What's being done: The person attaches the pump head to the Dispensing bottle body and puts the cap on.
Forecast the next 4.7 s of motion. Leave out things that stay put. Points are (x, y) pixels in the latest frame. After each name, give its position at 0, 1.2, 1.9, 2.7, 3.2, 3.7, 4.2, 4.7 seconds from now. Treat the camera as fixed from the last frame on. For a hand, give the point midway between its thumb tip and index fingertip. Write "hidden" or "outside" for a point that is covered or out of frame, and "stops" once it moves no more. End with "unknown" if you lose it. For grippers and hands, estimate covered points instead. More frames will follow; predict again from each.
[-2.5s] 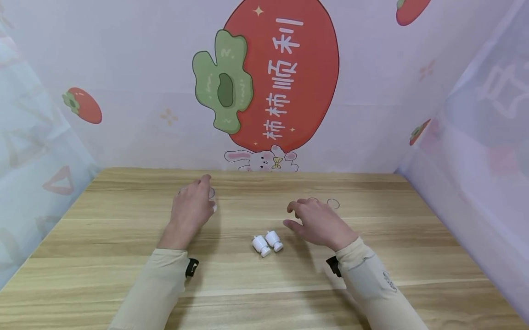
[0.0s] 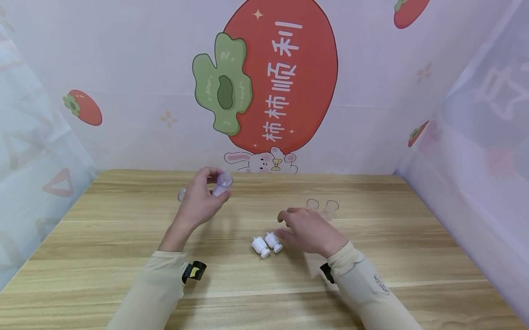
clear dispensing bottle body: (222, 185) (231, 188) (233, 190) (234, 192) (236, 194) (245, 196) (253, 201) (255, 204)
white pump head: (274, 242) (272, 241) (274, 238) (277, 235) (277, 234) (278, 233) (280, 230) (286, 222)
left hand: (222, 184) (230, 190) (232, 193) (233, 196) (236, 198) (247, 201) (255, 205) (258, 209)

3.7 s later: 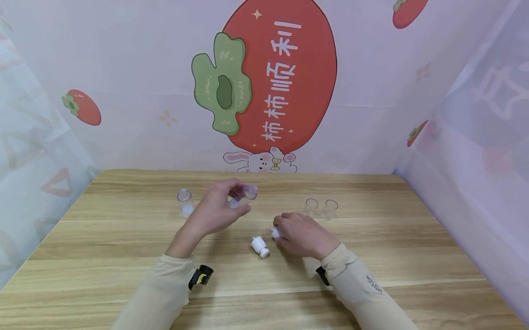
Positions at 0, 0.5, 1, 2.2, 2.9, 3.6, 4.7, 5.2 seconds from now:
clear dispensing bottle body: (244, 196) (252, 201) (255, 204) (256, 205) (257, 206) stops
white pump head: (277, 233) (280, 229) (285, 221) (294, 208) (296, 204) (298, 201) (300, 196) (300, 195)
left hand: (246, 201) (254, 205) (257, 209) (258, 212) (259, 213) (259, 215) stops
right hand: (273, 235) (274, 231) (280, 225) (288, 213) (290, 208) (292, 204) (293, 200) (292, 199)

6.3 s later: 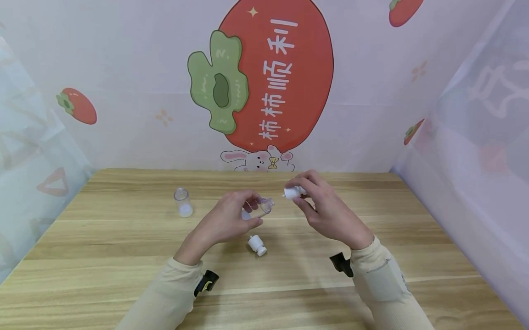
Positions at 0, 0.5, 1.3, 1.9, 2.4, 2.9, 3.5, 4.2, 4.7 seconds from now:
white pump head: (293, 192) (292, 193) (289, 194) (286, 197) (284, 198) (282, 200) (280, 202) stops
right hand: (286, 196) (284, 197) (282, 199) (280, 201) (277, 202) (275, 205) (273, 207) (274, 209) (275, 210)

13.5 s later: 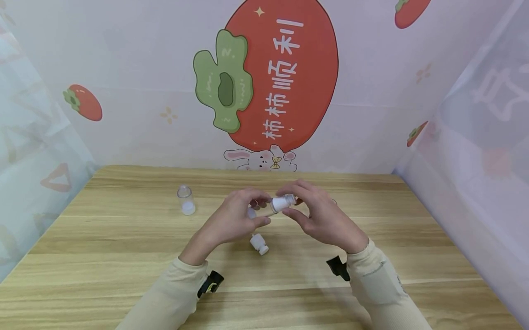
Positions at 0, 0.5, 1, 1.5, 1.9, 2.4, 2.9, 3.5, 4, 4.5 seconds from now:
right hand: (276, 206) (276, 207) (275, 206) (275, 205) (276, 202) (276, 203) (276, 207) (276, 205) (277, 203) (293, 197)

